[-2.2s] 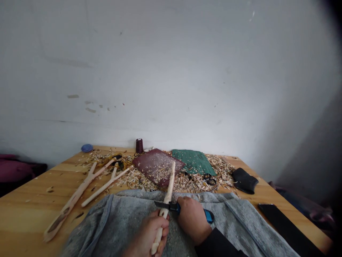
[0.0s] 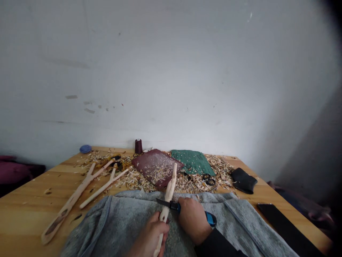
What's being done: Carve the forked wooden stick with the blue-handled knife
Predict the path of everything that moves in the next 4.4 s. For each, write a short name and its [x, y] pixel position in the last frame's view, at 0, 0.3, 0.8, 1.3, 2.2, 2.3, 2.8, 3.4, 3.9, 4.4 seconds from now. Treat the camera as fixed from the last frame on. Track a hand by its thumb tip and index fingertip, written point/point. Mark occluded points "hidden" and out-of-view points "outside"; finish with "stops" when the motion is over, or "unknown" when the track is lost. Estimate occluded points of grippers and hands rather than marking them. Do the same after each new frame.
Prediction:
right hand: [185, 206]/[179, 208] [180, 212]/[176, 210] [185, 206]/[179, 208] [185, 208]/[179, 207] [185, 203]/[179, 205] [185, 203]/[179, 205] [178, 214]/[175, 214] [182, 206]/[178, 208] [184, 203]/[179, 205] [177, 213]/[173, 212]

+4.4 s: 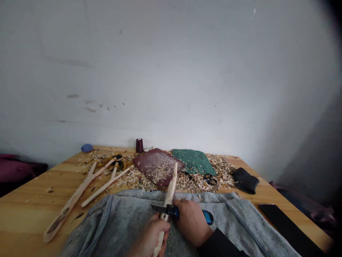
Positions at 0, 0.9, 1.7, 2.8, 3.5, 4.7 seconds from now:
blue-handled knife: [176, 211] [181, 203] [177, 210] [181, 207] stops
left hand: [172, 222]/[169, 224] [171, 224]/[170, 221] [172, 225]/[169, 222] [170, 233]/[170, 224] stops
right hand: [178, 212]/[175, 211] [187, 204]/[182, 204] [178, 211]/[176, 211] [183, 210]/[180, 207] stops

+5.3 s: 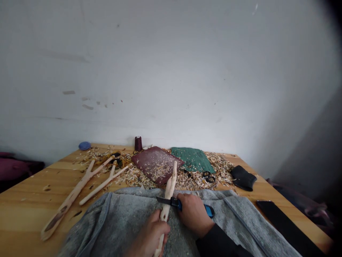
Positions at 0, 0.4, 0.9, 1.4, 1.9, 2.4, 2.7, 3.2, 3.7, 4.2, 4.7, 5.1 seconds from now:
pale forked wooden stick: [168, 195] [168, 195] [168, 195] [166, 197] [167, 193] [163, 179] [161, 171] [153, 173] [165, 176] [162, 178] [163, 180] [159, 182]
blue-handled knife: [179, 204] [179, 204] [179, 204] [176, 206] [177, 204] [190, 182] [182, 175] [182, 176] [185, 175] [179, 186] [180, 183] [171, 194]
left hand: [169, 228]/[169, 222] [168, 228]/[169, 222] [169, 228]/[168, 224] [169, 225]/[169, 218] [170, 220]/[169, 215] unknown
right hand: [182, 206]/[178, 205] [182, 206]/[178, 205] [181, 206]/[178, 204] [178, 207]/[175, 206] [182, 202]/[177, 201] [176, 178]/[175, 185] [172, 169]/[171, 170] [175, 175]/[171, 173] [181, 181]/[175, 177] [171, 187]/[171, 183] [175, 185]/[172, 180] [171, 194]/[166, 189]

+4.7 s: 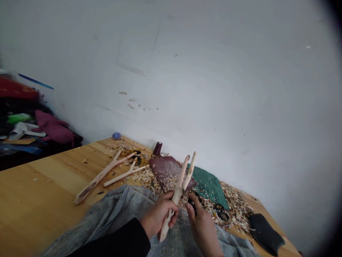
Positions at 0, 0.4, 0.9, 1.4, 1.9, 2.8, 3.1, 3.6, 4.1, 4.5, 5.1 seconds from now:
pale forked wooden stick: [178, 193] [173, 194] [175, 199] [179, 204] [177, 201] [176, 201] [177, 201] [178, 204] [180, 199] [175, 194] [179, 198]
blue-handled knife: [192, 203] [179, 210] [182, 206] [199, 200] [197, 203] [190, 208] [188, 206] [188, 206] [188, 209] [184, 212] [185, 214]
left hand: [177, 210]/[180, 201] [176, 211]/[177, 200] [178, 216]/[175, 210] [177, 225]/[176, 219] [176, 222]/[175, 217] [180, 220]/[177, 215] [180, 218]/[177, 215] [179, 225]/[179, 216] [180, 222]/[179, 214] [176, 211]/[177, 201] [187, 212]/[179, 213]
right hand: [187, 204]/[184, 197] [180, 211]/[176, 203] [183, 208]/[178, 204] [194, 204]/[191, 197] [193, 204]/[192, 201] [185, 207]/[186, 203] [187, 207]/[185, 210] [188, 207]/[187, 215] [185, 208]/[184, 213] [186, 214]/[180, 204] [187, 216]/[185, 216]

